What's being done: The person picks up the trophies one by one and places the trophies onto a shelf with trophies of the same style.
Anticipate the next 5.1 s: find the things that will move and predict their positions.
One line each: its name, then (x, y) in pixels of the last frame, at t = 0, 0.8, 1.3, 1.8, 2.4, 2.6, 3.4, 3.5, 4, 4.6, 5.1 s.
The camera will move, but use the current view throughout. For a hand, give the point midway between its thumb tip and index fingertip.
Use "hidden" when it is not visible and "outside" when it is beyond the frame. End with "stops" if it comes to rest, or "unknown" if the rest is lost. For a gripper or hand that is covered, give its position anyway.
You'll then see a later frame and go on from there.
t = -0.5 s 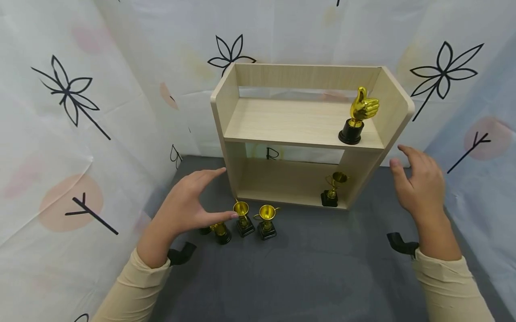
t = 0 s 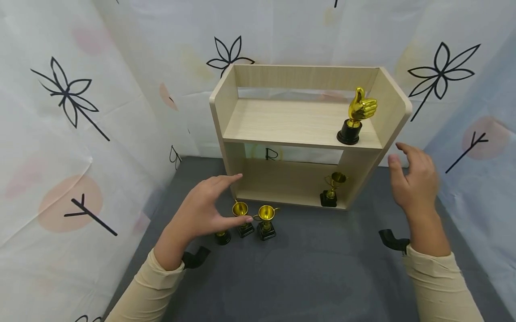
left hand: (245, 200) (258, 206) (265, 214) (270, 217) (272, 218) (274, 218) (275, 219) (275, 218) (273, 216) (272, 219) (275, 220)
right hand: (396, 147) (398, 141) (394, 137) (388, 135) stops

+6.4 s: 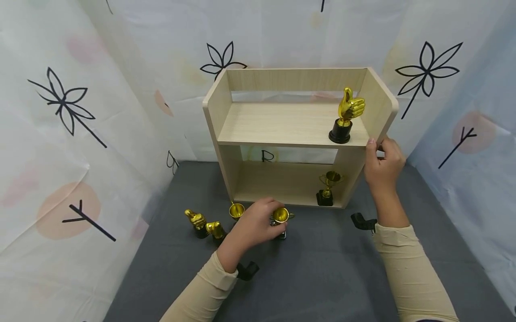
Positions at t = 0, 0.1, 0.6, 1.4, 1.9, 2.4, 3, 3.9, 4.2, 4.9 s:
small gold cup trophy with black base: (281, 223) (280, 222) (283, 219) (286, 213) (287, 209) (288, 206) (289, 203) (292, 196) (293, 194) (294, 189)
left hand: (285, 219) (285, 218) (288, 215) (291, 209) (292, 204) (293, 200) (293, 194) (297, 188) (297, 186) (299, 180)

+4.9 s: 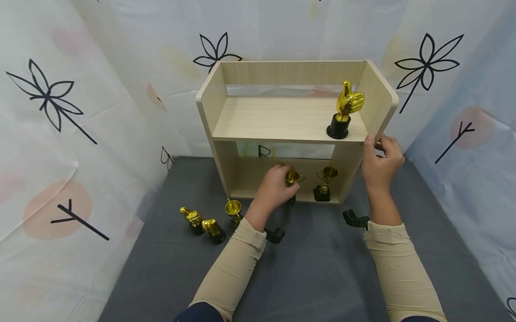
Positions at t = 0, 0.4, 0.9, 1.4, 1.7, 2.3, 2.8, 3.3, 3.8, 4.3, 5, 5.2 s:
left hand: (296, 177) (296, 175) (296, 174) (295, 173) (296, 172) (292, 170) (290, 173) (287, 176) (280, 183) (275, 188) (269, 193) (267, 194)

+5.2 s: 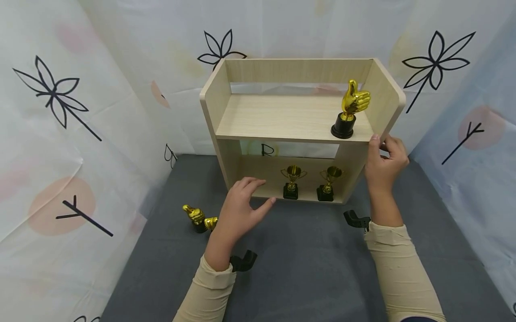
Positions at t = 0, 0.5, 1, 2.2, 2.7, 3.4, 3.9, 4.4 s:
left hand: (270, 193) (264, 195) (258, 196) (243, 201) (241, 204) stops

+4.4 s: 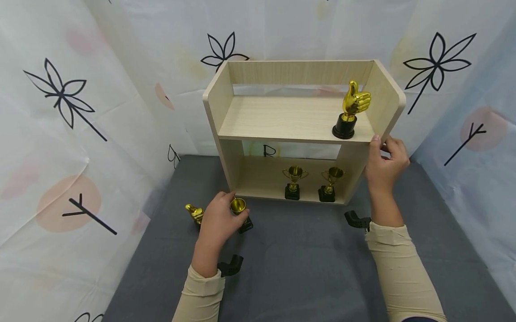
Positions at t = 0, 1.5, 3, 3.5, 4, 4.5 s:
small gold cup trophy with black base: (242, 215) (243, 213) (248, 208) (249, 205) (250, 200) (252, 197)
left hand: (240, 203) (242, 201) (248, 199) (251, 196) (251, 190) (253, 188)

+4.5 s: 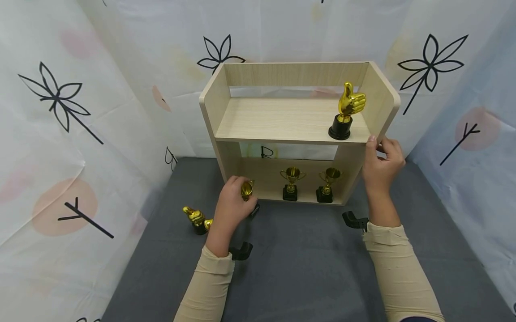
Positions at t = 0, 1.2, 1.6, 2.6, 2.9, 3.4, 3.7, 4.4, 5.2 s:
small gold cup trophy with black base: (250, 199) (256, 188) (258, 186) (260, 184) (259, 183) stops
left hand: (250, 190) (259, 182) (261, 180) (264, 177) (264, 176) (262, 173) (261, 171) (259, 171) (256, 171)

